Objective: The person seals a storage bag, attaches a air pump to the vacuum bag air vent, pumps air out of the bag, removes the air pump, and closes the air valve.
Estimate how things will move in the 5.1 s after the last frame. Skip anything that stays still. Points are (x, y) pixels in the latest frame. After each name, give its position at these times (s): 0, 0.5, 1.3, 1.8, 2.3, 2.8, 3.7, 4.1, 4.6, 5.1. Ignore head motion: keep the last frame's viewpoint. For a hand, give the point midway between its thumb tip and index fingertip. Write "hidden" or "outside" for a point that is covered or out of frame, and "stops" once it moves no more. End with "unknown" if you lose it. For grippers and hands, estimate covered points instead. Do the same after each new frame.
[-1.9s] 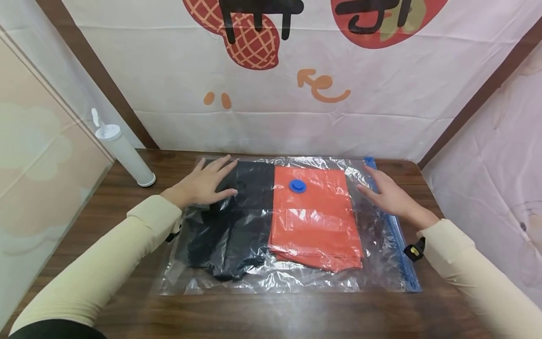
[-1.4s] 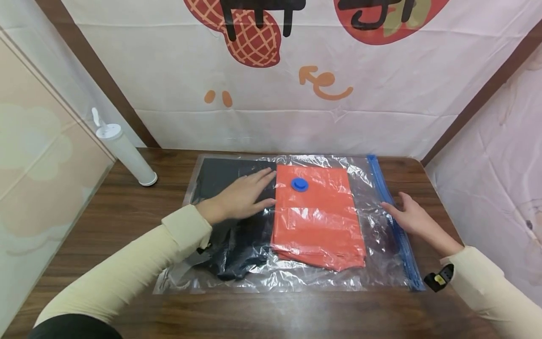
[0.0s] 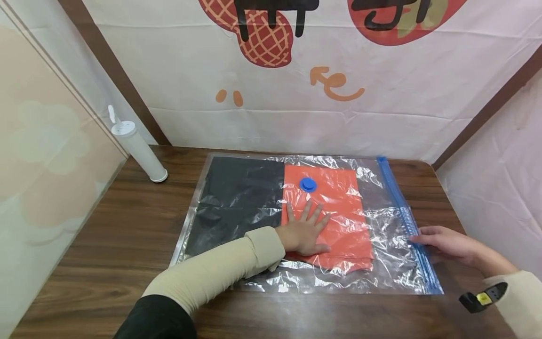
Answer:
left hand: (320, 230) (320, 231) (321, 228) (296, 225) (294, 199) (294, 197) (292, 190) stops

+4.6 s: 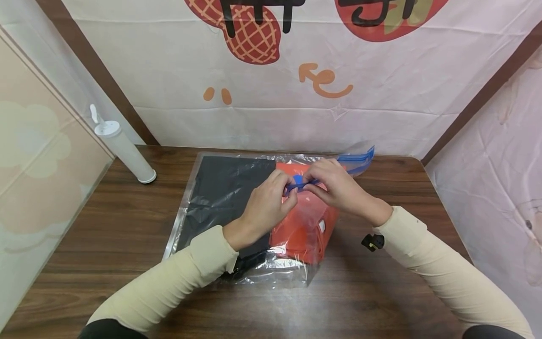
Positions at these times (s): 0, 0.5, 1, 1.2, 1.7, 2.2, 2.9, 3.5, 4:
right hand: (292, 186) (289, 185) (294, 186) (293, 187) (300, 183) (305, 177) (305, 187) (308, 184) (308, 184)

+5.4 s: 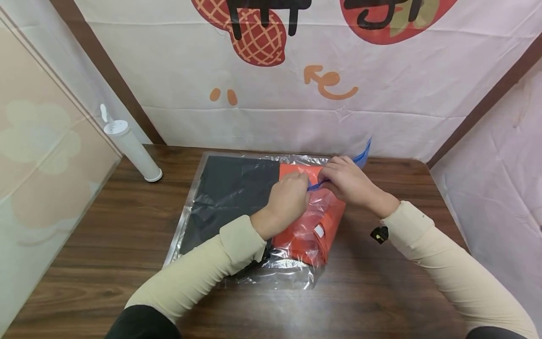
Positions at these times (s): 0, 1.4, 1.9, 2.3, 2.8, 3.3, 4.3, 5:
right hand: (310, 183) (319, 179) (322, 178) (322, 178) (321, 176) (321, 177) (316, 178) (323, 175)

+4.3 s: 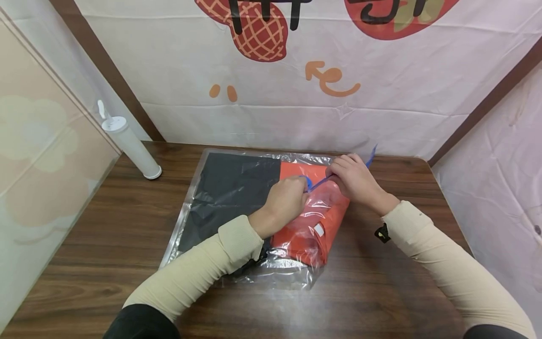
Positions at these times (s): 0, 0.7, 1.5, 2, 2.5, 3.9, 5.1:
right hand: (317, 176) (324, 173) (328, 171) (329, 171) (330, 170) (322, 175) (334, 171)

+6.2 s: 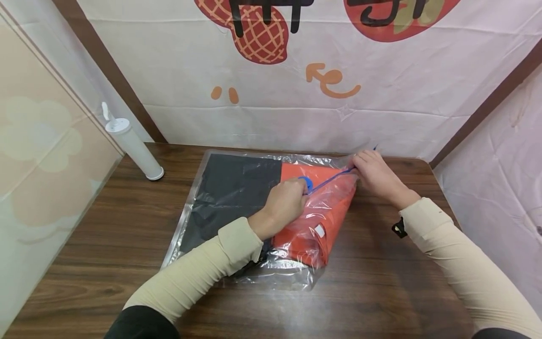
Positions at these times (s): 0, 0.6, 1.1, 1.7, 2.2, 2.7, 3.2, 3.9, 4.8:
right hand: (341, 169) (345, 167) (347, 166) (351, 164) (351, 165) (355, 167) (358, 165) (360, 165) (363, 164)

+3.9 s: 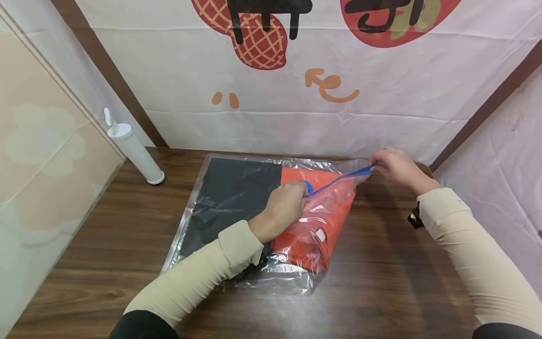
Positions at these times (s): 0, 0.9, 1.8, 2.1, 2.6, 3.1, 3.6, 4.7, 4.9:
right hand: (359, 168) (362, 167) (360, 167) (358, 166) (364, 165) (365, 164) (364, 167) (366, 161) (367, 160)

